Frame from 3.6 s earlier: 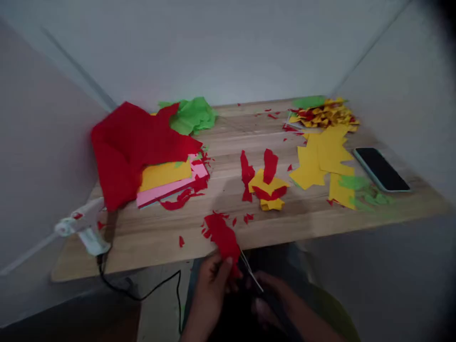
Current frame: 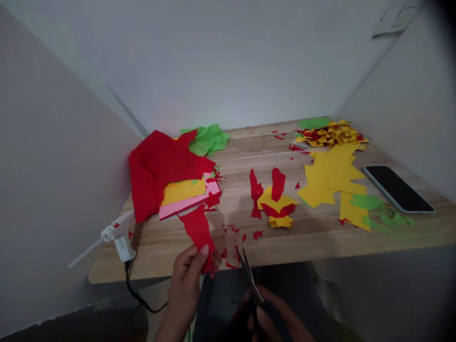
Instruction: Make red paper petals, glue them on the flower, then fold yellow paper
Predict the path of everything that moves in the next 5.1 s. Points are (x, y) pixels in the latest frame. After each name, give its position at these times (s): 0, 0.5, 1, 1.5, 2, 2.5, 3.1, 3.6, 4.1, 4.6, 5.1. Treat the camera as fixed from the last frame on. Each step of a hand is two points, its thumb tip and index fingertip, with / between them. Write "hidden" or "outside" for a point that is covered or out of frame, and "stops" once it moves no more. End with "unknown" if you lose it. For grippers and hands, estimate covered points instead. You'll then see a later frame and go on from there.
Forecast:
blue-handled scissors: (256, 293) (263, 289) (263, 290) (275, 286) (266, 271) (223, 248) (231, 243) (234, 243) (247, 237) (246, 233) (242, 236)
left hand: (208, 246)/(212, 265) (192, 235)/(186, 218) (160, 214)/(180, 203) (172, 227)/(184, 198) (161, 224)/(202, 198) (189, 229)/(214, 209) (194, 230)/(221, 209) (211, 232)/(228, 212) (185, 218)/(208, 205) (172, 229)/(169, 234) (164, 225)/(169, 231)
right hand: (258, 312)/(241, 306) (264, 314)/(249, 302) (262, 317)/(250, 302) (272, 313)/(257, 286) (252, 313)/(241, 263) (216, 264)/(214, 234) (220, 258)/(223, 236) (227, 253)/(223, 233) (229, 246)/(234, 225) (228, 250)/(234, 227) (226, 251)/(232, 234)

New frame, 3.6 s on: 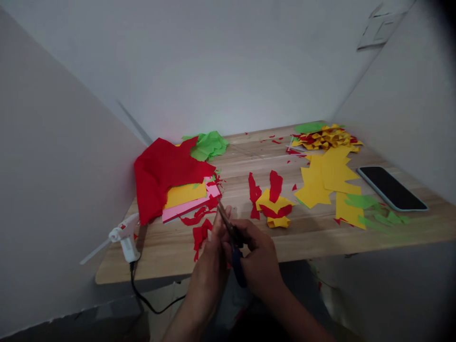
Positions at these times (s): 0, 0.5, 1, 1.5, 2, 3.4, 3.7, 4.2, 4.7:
red paper petal: (201, 236) (201, 236) (201, 236) (201, 236) (201, 236) (226, 240) (228, 257) (227, 265) (224, 263)
blue-handled scissors: (232, 239) (244, 234) (244, 231) (240, 233) (215, 224) (239, 280) (240, 288) (240, 288) (237, 286)
left hand: (211, 229)/(227, 211) (188, 217)/(208, 206) (175, 230)/(173, 235) (169, 224)/(173, 229) (184, 231)/(196, 249) (224, 252)/(224, 262) (230, 273)/(229, 286) (230, 272)/(223, 292) (222, 270)/(225, 284)
right hand: (226, 249)/(222, 231) (228, 242)/(233, 223) (227, 246)/(233, 226) (225, 247)/(231, 233) (190, 244)/(204, 220) (234, 296)/(225, 287) (232, 296)/(225, 288) (232, 296)/(225, 293) (228, 298)/(224, 295)

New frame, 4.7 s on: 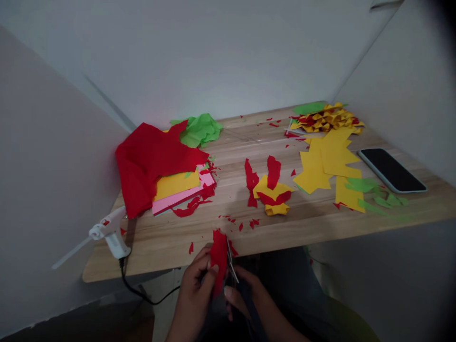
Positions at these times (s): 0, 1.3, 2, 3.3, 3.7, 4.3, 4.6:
red paper petal: (219, 256) (197, 266) (187, 249) (204, 230) (200, 227) (200, 230) (204, 232)
blue-handled scissors: (234, 277) (230, 275) (237, 263) (234, 269) stops
left hand: (218, 263)/(221, 276) (189, 270)/(193, 266) (186, 247)/(191, 250) (217, 237)/(204, 234) (212, 234)/(199, 237) (210, 235)/(197, 236) (214, 239)/(201, 236)
right hand: (225, 292)/(221, 285) (237, 298)/(219, 294) (238, 281)/(226, 276) (225, 309)/(221, 277) (224, 307)/(220, 275) (225, 300)/(224, 280) (224, 300)/(221, 276)

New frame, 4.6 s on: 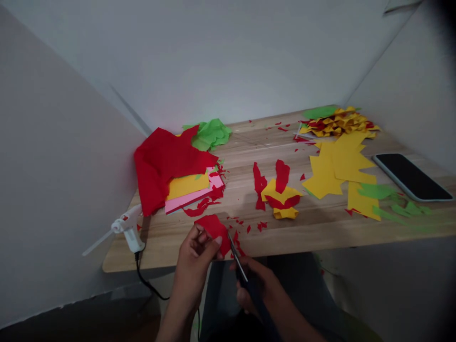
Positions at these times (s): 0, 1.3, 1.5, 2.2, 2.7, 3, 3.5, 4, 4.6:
red paper petal: (214, 230) (202, 242) (195, 239) (191, 215) (265, 158) (281, 152) (259, 161) stops
blue-handled scissors: (241, 268) (243, 256) (235, 219) (207, 191) (201, 197) stops
narrow jagged red paper strip: (259, 185) (259, 185) (259, 185) (259, 185) (259, 185) (260, 179) (250, 178) stops
left hand: (224, 237)/(211, 234) (204, 248)/(197, 224) (195, 242)/(193, 226) (209, 219)/(201, 224) (251, 180)/(248, 171) (259, 175)/(262, 169) (260, 164)/(252, 154) (256, 164)/(249, 158) (249, 160)/(244, 152)
right hand: (233, 295)/(229, 274) (238, 275)/(238, 247) (236, 244)/(234, 217) (207, 203)/(206, 194) (266, 151)/(270, 161) (284, 146)/(282, 150) (267, 165)/(262, 165) (275, 175)/(270, 166) (274, 181)/(271, 170)

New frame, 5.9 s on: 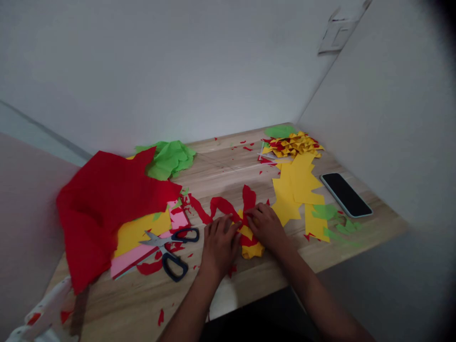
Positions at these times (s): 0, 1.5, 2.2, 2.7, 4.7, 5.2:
red paper petal: (224, 206) (210, 228) (229, 214) (228, 213) (225, 207) (227, 210)
white hot glue gun: (44, 314) (217, 259) (273, 231) hidden hidden (270, 206)
left hand: (236, 235)/(241, 224) outside/(160, 311) (232, 221)/(234, 213) (235, 221)/(236, 211) (234, 217)/(238, 213) (235, 213)/(236, 213)
right hand: (249, 217)/(246, 215) (179, 307)/(169, 299) (260, 239)/(264, 242) unknown

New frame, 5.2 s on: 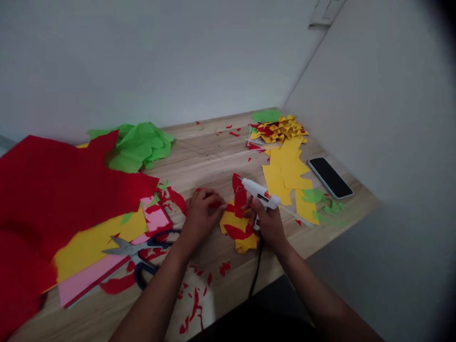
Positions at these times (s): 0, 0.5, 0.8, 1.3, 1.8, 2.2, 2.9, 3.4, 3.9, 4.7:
left hand: (224, 205)/(224, 205) (225, 205)/(224, 206) (226, 210)/(227, 208) (215, 219)/(228, 215) (214, 226)/(228, 217) (214, 227)/(230, 215) (224, 204)/(225, 197) (223, 207)/(221, 205) (214, 199)/(212, 202) (226, 200)/(225, 200)

